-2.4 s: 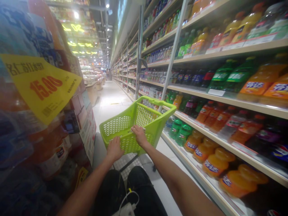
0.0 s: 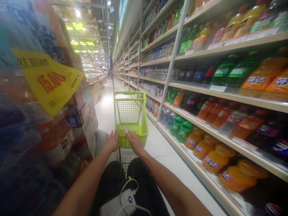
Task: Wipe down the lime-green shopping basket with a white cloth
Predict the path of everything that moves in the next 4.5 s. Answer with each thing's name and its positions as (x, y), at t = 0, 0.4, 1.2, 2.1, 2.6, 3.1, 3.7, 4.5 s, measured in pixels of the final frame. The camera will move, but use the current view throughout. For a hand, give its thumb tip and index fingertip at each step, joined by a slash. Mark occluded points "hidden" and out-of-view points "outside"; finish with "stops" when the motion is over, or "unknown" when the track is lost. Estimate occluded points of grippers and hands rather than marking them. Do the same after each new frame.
lime-green shopping basket cart: (131, 123) (130, 123) (132, 124) (136, 123) (134, 121) (129, 120) stops
small white cloth: (126, 131) (122, 132) (119, 132) (143, 132) (142, 129) (139, 127) (137, 126) (125, 134)
right hand: (129, 139)/(125, 135) (123, 138)/(120, 132) (121, 138)/(117, 133) (147, 139)/(141, 134) (145, 134)/(141, 130) (140, 130)/(138, 126) (140, 130)/(136, 126) (122, 141)/(118, 137)

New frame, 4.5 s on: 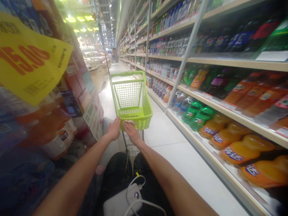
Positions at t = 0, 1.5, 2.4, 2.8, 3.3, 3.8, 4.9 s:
small white cloth: (129, 123) (146, 125) (143, 118) (137, 126) (128, 126) (132, 123) (151, 119)
left hand: (117, 131)/(121, 119) (126, 132)/(131, 121) (121, 133)/(126, 122) (119, 137)/(125, 126) (117, 137)/(121, 127) (120, 137)/(125, 126) (128, 126)/(131, 116)
right hand: (127, 130)/(122, 126) (149, 132)/(144, 128) (145, 127)/(140, 121) (139, 132)/(133, 128) (130, 133)/(125, 129) (134, 131)/(128, 126) (154, 127)/(148, 121)

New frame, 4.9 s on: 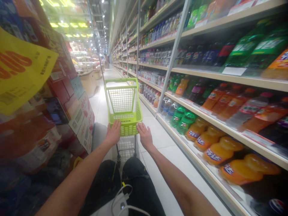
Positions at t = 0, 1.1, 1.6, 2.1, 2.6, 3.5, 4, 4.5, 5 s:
lime-green shopping basket cart: (124, 112) (121, 116) (122, 115) (127, 114) (128, 114) (126, 118) (126, 122) (129, 124) (128, 126)
small white cloth: (139, 125) (138, 122) (135, 129) (140, 130) (143, 128) (147, 123) (157, 122) (140, 119) (112, 114)
left hand: (116, 133)/(120, 122) (118, 146)/(120, 131) (123, 144)/(126, 131) (133, 138)/(139, 129) (130, 134)/(135, 124) (117, 133)/(124, 120) (113, 132)/(119, 119) (108, 131)/(113, 118) (97, 132)/(101, 118)
right hand: (142, 133)/(136, 128) (141, 128)/(136, 122) (139, 134)/(132, 127) (143, 134)/(139, 128) (143, 135)/(141, 128) (150, 131)/(146, 122) (158, 128)/(154, 121) (141, 125)/(137, 118) (115, 125)/(109, 114)

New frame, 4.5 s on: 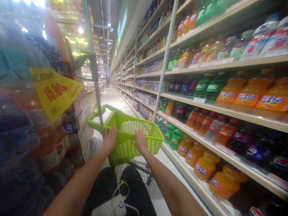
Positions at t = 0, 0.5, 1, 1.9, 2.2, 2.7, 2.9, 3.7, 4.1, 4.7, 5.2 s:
small white cloth: (137, 131) (116, 125) (107, 123) (123, 128) (132, 131) (141, 133) (137, 132) (147, 134) (151, 133) (127, 129) (119, 127)
left hand: (113, 138)/(117, 129) (105, 138)/(109, 128) (100, 139)/(102, 127) (113, 137)/(117, 130) (114, 137)/(117, 129) (117, 140)/(120, 131) (119, 141)/(123, 132) (124, 144)/(129, 135) (126, 144)/(129, 134) (117, 142)/(119, 131) (111, 140)/(116, 130)
right hand: (138, 136)/(135, 130) (118, 134)/(114, 126) (108, 131)/(105, 124) (125, 135)/(121, 128) (133, 138)/(129, 130) (142, 139)/(137, 132) (139, 139)/(135, 132) (149, 142)/(144, 134) (152, 141)/(148, 134) (130, 137)/(126, 129) (121, 135)/(117, 127)

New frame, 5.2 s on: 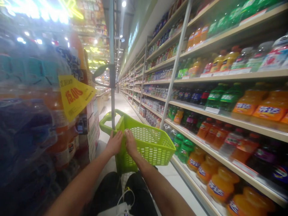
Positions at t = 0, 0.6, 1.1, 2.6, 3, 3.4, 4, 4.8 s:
small white cloth: (127, 131) (110, 91) (110, 118) (116, 131) (119, 140) (125, 142) (134, 146) (148, 148)
left hand: (119, 144)/(124, 134) (107, 137)/(108, 125) (105, 138)/(109, 126) (106, 150)/(109, 137) (110, 153)/(114, 141) (117, 153)/(121, 141) (129, 156)/(133, 144) (138, 157)/(143, 146)
right hand: (128, 140)/(125, 131) (112, 100)/(105, 93) (113, 124)/(107, 119) (117, 139)/(113, 134) (121, 148)/(117, 143) (127, 151)/(122, 145) (135, 154)/(131, 148) (150, 156)/(146, 149)

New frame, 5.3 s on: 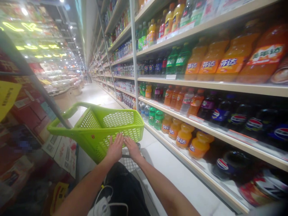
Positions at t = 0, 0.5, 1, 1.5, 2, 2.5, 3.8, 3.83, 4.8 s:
small white cloth: (125, 139) (133, 135) (139, 131) (131, 128) (125, 130) (120, 139) (89, 133) (88, 132) (84, 149)
left hand: (119, 149)/(124, 136) (128, 146)/(133, 134) (130, 146)/(134, 135) (122, 144)/(126, 133) (114, 146)/(119, 134) (106, 150)/(111, 138) (81, 154)/(85, 140) (80, 154)/(84, 140) (68, 166)/(72, 151)
right hand: (128, 145)/(123, 140) (134, 141)/(131, 135) (141, 139)/(137, 133) (134, 136)/(128, 130) (129, 139)/(123, 133) (124, 145)/(118, 141) (95, 142)/(87, 138) (95, 142)/(86, 138) (87, 156)/(80, 155)

